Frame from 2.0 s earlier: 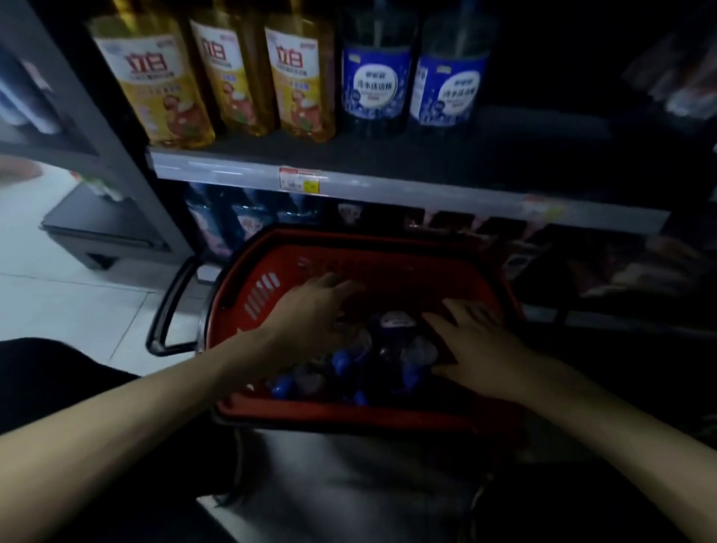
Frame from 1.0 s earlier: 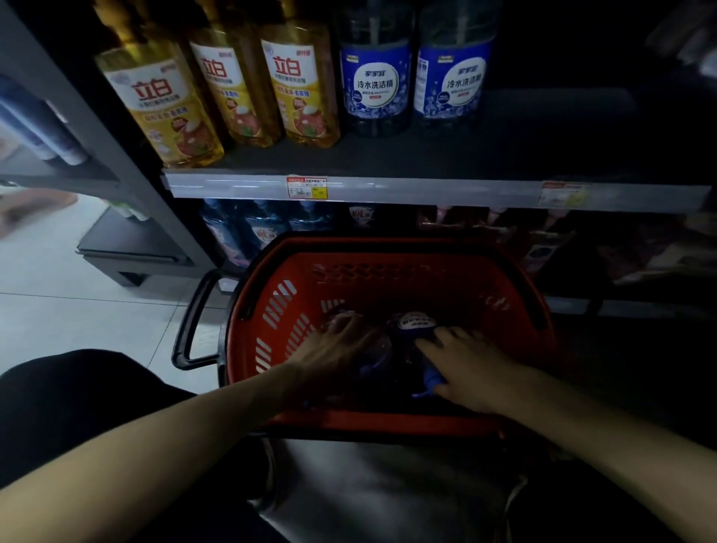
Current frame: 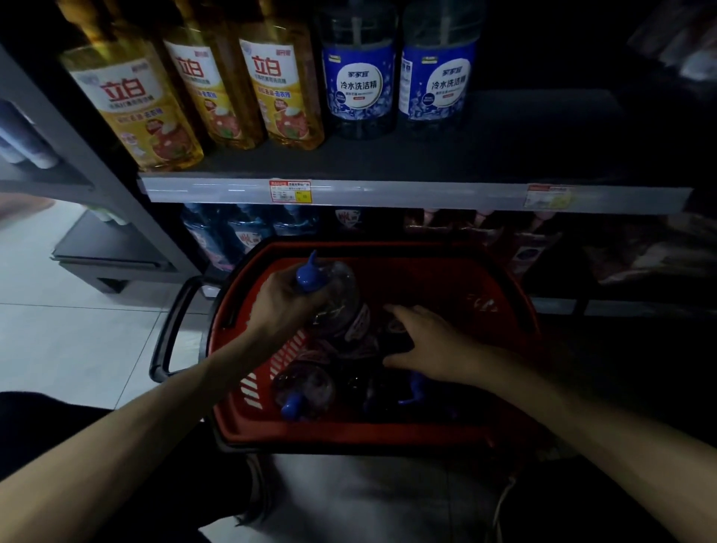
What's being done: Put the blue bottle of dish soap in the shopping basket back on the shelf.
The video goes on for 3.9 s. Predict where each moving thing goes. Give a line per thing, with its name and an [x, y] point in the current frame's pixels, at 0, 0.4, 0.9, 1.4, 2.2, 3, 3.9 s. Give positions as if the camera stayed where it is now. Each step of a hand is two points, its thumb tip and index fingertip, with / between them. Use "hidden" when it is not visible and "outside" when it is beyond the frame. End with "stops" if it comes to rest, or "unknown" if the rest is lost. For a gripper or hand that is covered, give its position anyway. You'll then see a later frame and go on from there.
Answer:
clear dish soap bottle with blue label and pump: [336, 308] [370, 287] [413, 312] [464, 260] [643, 203] [610, 73] [559, 54]
left hand: [339, 286]/[331, 273] [363, 243]/[362, 228] [393, 203]/[401, 215] [429, 272]/[417, 255] [588, 235]/[556, 179] [586, 89]/[562, 44] [539, 101]/[521, 69]
right hand: [381, 362]/[379, 307] [396, 340]/[387, 276] [416, 354]/[406, 316] [449, 296]/[438, 274] [585, 290]/[586, 225] [549, 128]/[539, 112] [518, 111]/[551, 72]

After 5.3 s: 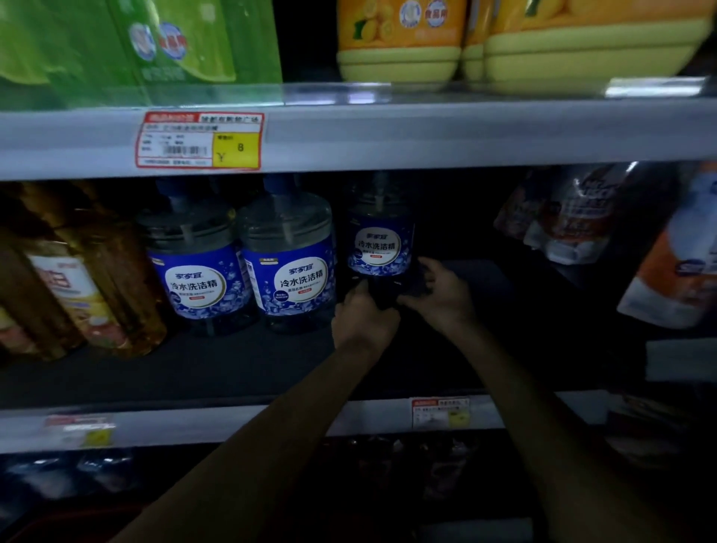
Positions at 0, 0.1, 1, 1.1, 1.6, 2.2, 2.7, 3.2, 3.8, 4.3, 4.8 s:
left hand: [394, 309]/[377, 288] [397, 317]/[377, 289] [294, 473]/[288, 330] [256, 530]/[256, 363] outside outside outside outside outside outside outside
right hand: [398, 303]/[418, 261] [405, 306]/[413, 264] [369, 469]/[396, 336] [334, 519]/[371, 355] outside outside outside outside outside outside outside/[198, 533]

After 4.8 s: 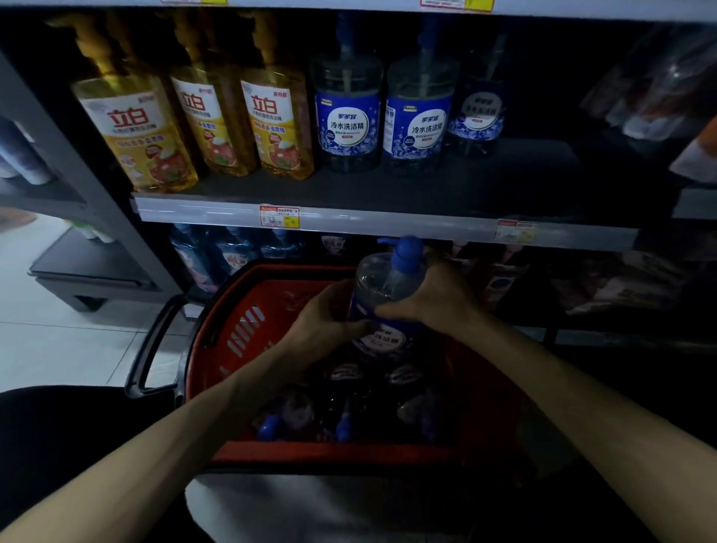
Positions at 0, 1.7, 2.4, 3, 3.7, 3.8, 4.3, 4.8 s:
clear dish soap bottle with blue label and pump: [388, 308] [485, 224] [521, 138] [490, 124] [482, 115] [482, 114] [481, 124] [481, 124]
left hand: [377, 328]/[360, 284] [498, 259]/[473, 208] [511, 172]/[498, 130] [492, 154]/[476, 123] [487, 137]/[469, 116] [484, 148]/[467, 123] [473, 204]/[460, 165] [401, 237]/[390, 176]
right hand: [373, 314]/[386, 255] [452, 281]/[496, 225] [490, 184]/[540, 146] [477, 169]/[510, 132] [472, 157]/[501, 117] [472, 158]/[505, 118] [492, 186]/[522, 133] [491, 249]/[531, 163]

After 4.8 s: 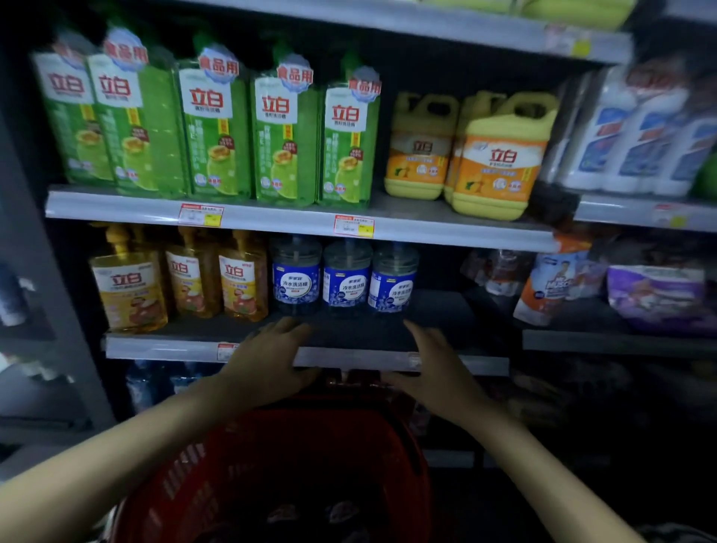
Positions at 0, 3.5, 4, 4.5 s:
clear dish soap bottle with blue label and pump: [345, 518] [401, 525] [407, 527] [402, 493]
right hand: [381, 375]/[404, 318] [410, 509]/[406, 487] [418, 524]/[416, 501] [411, 479]/[411, 455]

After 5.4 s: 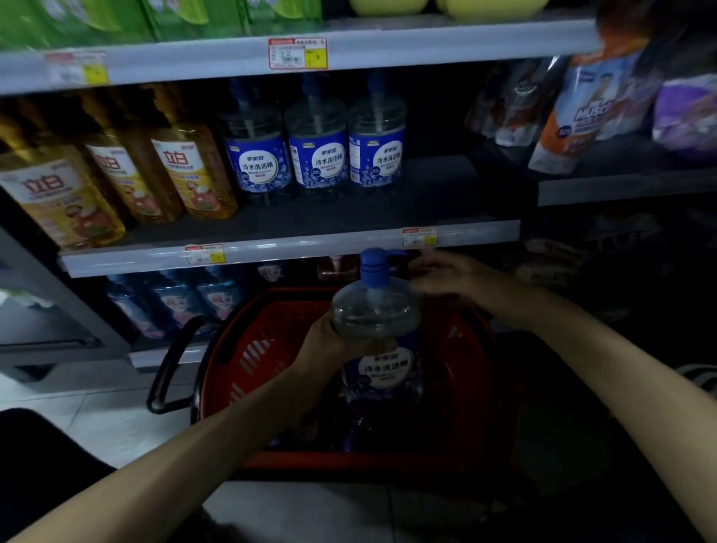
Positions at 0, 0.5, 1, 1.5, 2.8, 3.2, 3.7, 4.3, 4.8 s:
clear dish soap bottle with blue label and pump: [379, 345] [399, 297] [475, 242] [462, 190] [465, 134] [444, 135] [433, 130] [430, 136] [430, 136]
left hand: [389, 355]/[374, 317] [412, 300]/[395, 260] [504, 223]/[455, 193] [472, 160]/[437, 167] [459, 162]/[440, 136] [448, 162]/[423, 139] [443, 157]/[422, 137] [460, 168]/[435, 163] [441, 224]/[427, 175]
right hand: [410, 288]/[402, 270] [404, 366]/[392, 298] [436, 293]/[439, 256] [422, 229]/[422, 209] [449, 169]/[466, 139] [438, 165]/[447, 140] [432, 162]/[446, 140] [454, 188]/[466, 164] [456, 230]/[481, 172]

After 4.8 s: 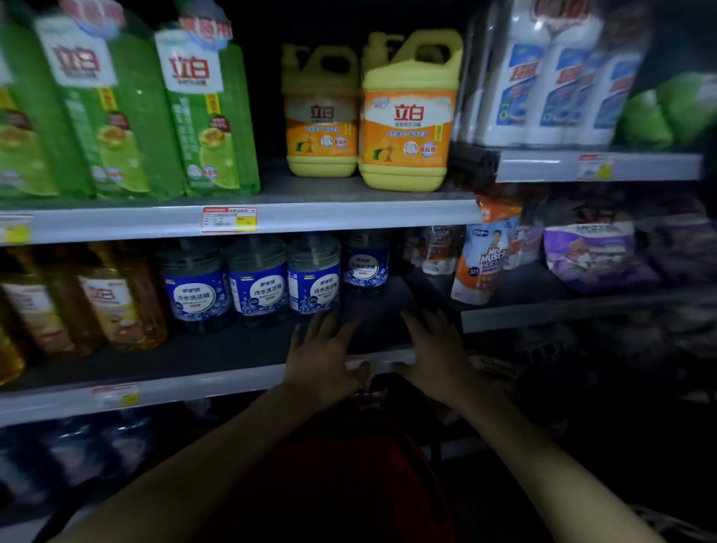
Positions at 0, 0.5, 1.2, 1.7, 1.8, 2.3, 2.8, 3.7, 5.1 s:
clear dish soap bottle with blue label and pump: outside outside outside outside outside outside [210, 526] [230, 499] [284, 411]
left hand: [369, 363]/[356, 312] [262, 488]/[272, 403] outside outside outside outside outside [249, 506]/[230, 466] [262, 436]/[271, 401]
right hand: [387, 365]/[406, 308] [329, 471]/[343, 379] outside outside outside [245, 542]/[223, 535] [215, 501]/[208, 487] [190, 410]/[217, 396] [265, 489]/[275, 425]

